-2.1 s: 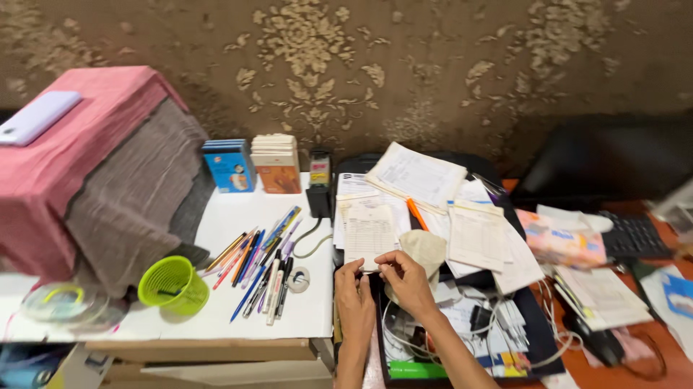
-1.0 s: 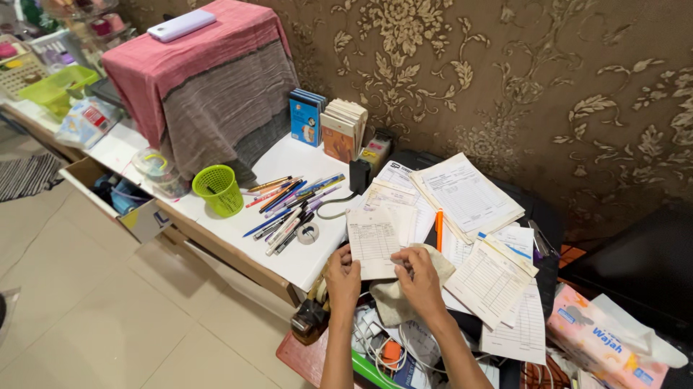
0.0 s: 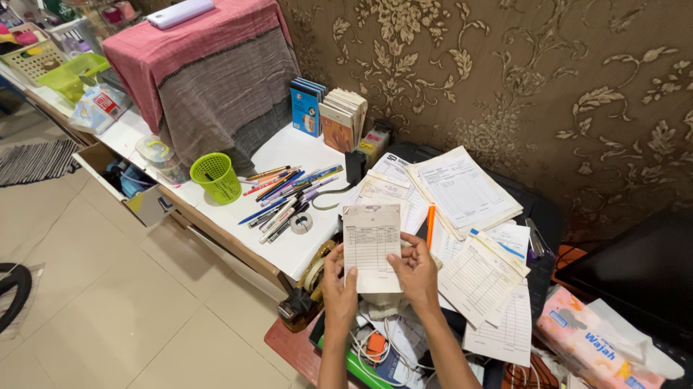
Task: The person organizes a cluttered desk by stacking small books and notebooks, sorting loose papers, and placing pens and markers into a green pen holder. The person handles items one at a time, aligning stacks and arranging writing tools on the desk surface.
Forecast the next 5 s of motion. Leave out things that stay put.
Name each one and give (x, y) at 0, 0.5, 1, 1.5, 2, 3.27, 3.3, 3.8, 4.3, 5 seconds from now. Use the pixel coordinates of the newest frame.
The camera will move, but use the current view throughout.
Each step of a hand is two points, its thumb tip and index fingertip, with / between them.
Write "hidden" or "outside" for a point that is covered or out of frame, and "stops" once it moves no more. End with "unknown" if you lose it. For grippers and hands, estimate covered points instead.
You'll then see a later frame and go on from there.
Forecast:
cream receipt form with printed table: (372, 249) (360, 270) (354, 273) (345, 272) (343, 273) (342, 239) (342, 231) (349, 219) (351, 231) (351, 235)
beige wiping cloth: (387, 298) (387, 298) (396, 276) (389, 324) stops
bunch of receipts with small white note: (383, 200) (383, 200) (383, 200) (383, 200) (377, 222) (364, 244) (363, 247) (369, 251) (381, 254) (381, 265)
left hand: (355, 267)/(343, 244) (341, 271)/(342, 260) (330, 272)/(333, 260) (322, 273)/(325, 263) (320, 272)/(322, 261) (335, 251)/(349, 245) (338, 251)/(349, 243) (344, 249)/(352, 234) (353, 249)/(365, 241) (354, 251)/(367, 246)
right hand: (389, 256)/(399, 235) (386, 270)/(385, 250) (395, 268)/(400, 248) (387, 251)/(394, 229) (389, 241)/(390, 230) (399, 250)/(394, 249) (394, 256)/(389, 254) (400, 274)/(396, 269) (406, 281)/(394, 259) (411, 249)/(406, 245)

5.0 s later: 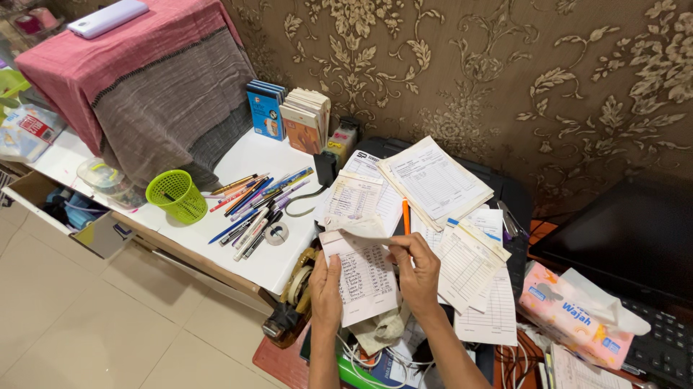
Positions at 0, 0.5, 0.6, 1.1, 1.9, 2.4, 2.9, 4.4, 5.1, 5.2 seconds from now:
cream receipt form with printed table: (329, 238) (349, 221) (356, 217) (370, 243) (395, 264) (436, 287) (434, 290) (367, 238) (351, 215) (351, 215)
bunch of receipts with small white note: (363, 270) (373, 263) (376, 261) (429, 257) (465, 266) (488, 284) (488, 284) (488, 284) (472, 280) (472, 280)
left hand: (334, 254)/(347, 247) (352, 257)/(356, 250) (353, 252)/(357, 248) (355, 247)/(349, 210) (371, 255)/(368, 209) (418, 263)/(426, 237) (423, 261)/(433, 242) (351, 226)/(343, 197) (335, 210)/(324, 172) (336, 209)/(325, 170)
right hand: (391, 245)/(386, 242) (388, 264)/(402, 238) (393, 265)/(403, 242) (447, 259)/(454, 250) (477, 270)/(481, 262) (468, 299)/(459, 284) (464, 300)/(454, 282) (382, 260)/(397, 255) (433, 268)/(465, 271) (432, 269)/(473, 276)

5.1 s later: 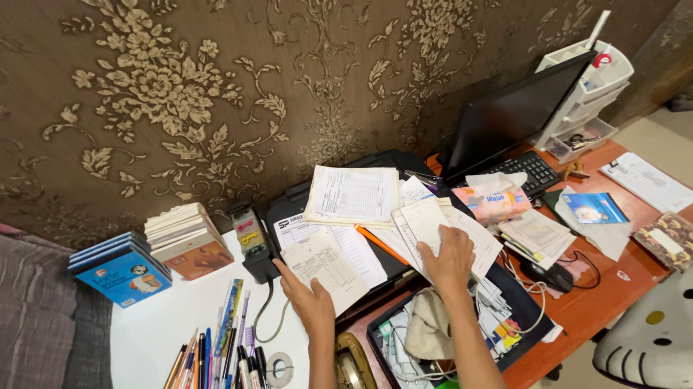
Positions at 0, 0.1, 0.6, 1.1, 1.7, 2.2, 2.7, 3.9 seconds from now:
thick stack of large invoices: (352, 196) (352, 196) (352, 196) (352, 196) (351, 196) (351, 193) (353, 188) (324, 205)
left hand: (314, 282)/(272, 262) (315, 280)/(273, 258) (316, 280)/(284, 253) (320, 269)/(306, 244) (333, 228)/(313, 221) (339, 221)/(312, 224) (352, 216)/(336, 199) (430, 280)/(434, 265)
right hand: (419, 246)/(440, 227) (417, 247)/(444, 226) (414, 250)/(449, 218) (414, 241)/(433, 208) (380, 227)/(375, 213) (375, 226)/(373, 213) (376, 224)/(372, 215) (449, 284)/(447, 276)

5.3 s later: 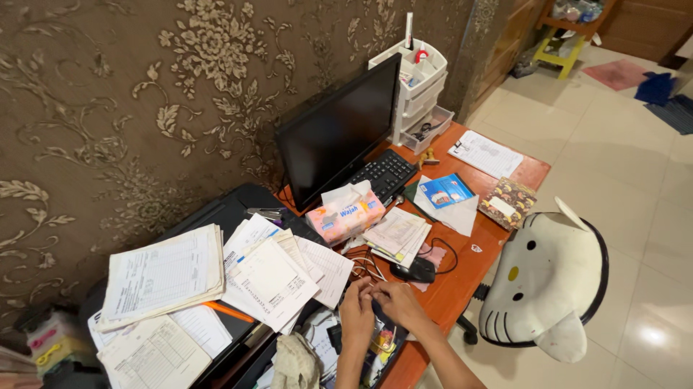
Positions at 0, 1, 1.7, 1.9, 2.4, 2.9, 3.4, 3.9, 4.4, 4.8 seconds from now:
brown banana-patterned notebook: (507, 203) (507, 203) (508, 194) (504, 200) (496, 201) (483, 209) (490, 197) (463, 206) (458, 205) (454, 204)
yellow patterned notebook: hidden hidden (531, 147) (531, 147) (531, 147) (531, 147) (531, 147) (508, 187) (503, 194) (500, 198)
left hand: (364, 293)/(366, 278) (410, 240)/(413, 232) (440, 225)/(444, 220) (447, 225)/(450, 220) (438, 216)/(440, 206) (465, 231)/(460, 222) (462, 202)/(444, 186) (442, 211)/(436, 210) (435, 213)/(430, 211) (431, 212)/(429, 211)
right hand: (375, 294)/(373, 292) (436, 216)/(438, 208) (475, 209)/(500, 195) (486, 210)/(521, 202) (481, 216)/(511, 198) (476, 223)/(504, 204) (493, 202)/(492, 190) (497, 212)/(518, 208) (491, 220)/(518, 218) (502, 215)/(511, 217)

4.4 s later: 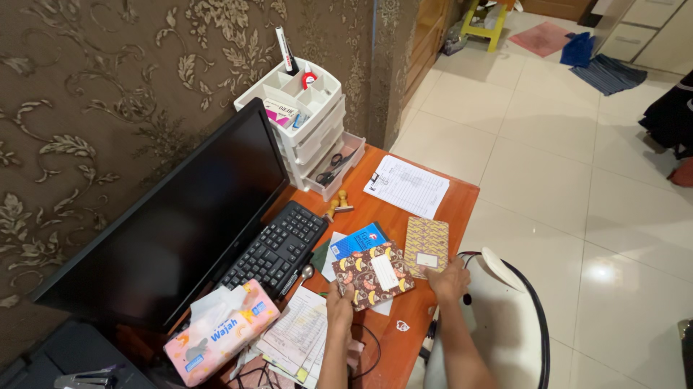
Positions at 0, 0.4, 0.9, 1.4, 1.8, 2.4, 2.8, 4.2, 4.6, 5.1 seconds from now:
brown banana-patterned notebook: (374, 276) (366, 280) (331, 292) (282, 349) outside outside outside outside outside outside
yellow patterned notebook: (427, 247) (426, 247) (380, 291) (362, 315) stops
left hand: (350, 284)/(347, 278) (343, 287)/(343, 282) (319, 312)/(305, 295) (293, 369)/(251, 332) outside/(218, 374) outside outside outside outside outside
right hand: (422, 269)/(452, 260) (434, 260)/(446, 259) (395, 286)/(395, 284) (340, 301)/(336, 270) (294, 347)/(293, 317) outside/(259, 353) outside outside outside outside

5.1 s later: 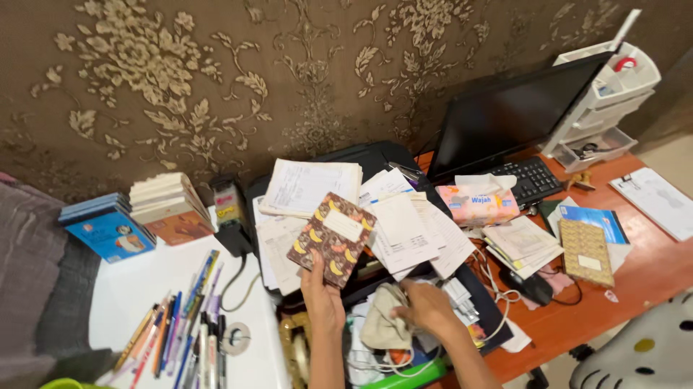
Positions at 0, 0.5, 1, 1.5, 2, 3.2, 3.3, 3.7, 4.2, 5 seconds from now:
beige wiping cloth: (387, 319) (342, 282) (383, 287) stops
brown banana-patterned notebook: (332, 239) (330, 251) (322, 269) (270, 287) (161, 286) (129, 293) (129, 293) (138, 280) (138, 280) hidden
left hand: (316, 255)/(318, 243) (313, 281)/(327, 268) (289, 282)/(310, 263) (230, 287)/(246, 270) (162, 308)/(129, 302) (172, 310)/(164, 312) (167, 309)/(159, 308) (205, 303)/(209, 286) (341, 328)/(347, 313) (468, 363)/(474, 348)
right hand: (394, 310)/(404, 293) (325, 295)/(329, 276) (387, 276)/(400, 270) (321, 278)/(319, 263) (213, 280)/(215, 270) (171, 301)/(174, 278) (171, 301)/(178, 279) (227, 299)/(229, 294) (357, 322)/(353, 316) (472, 369)/(467, 357)

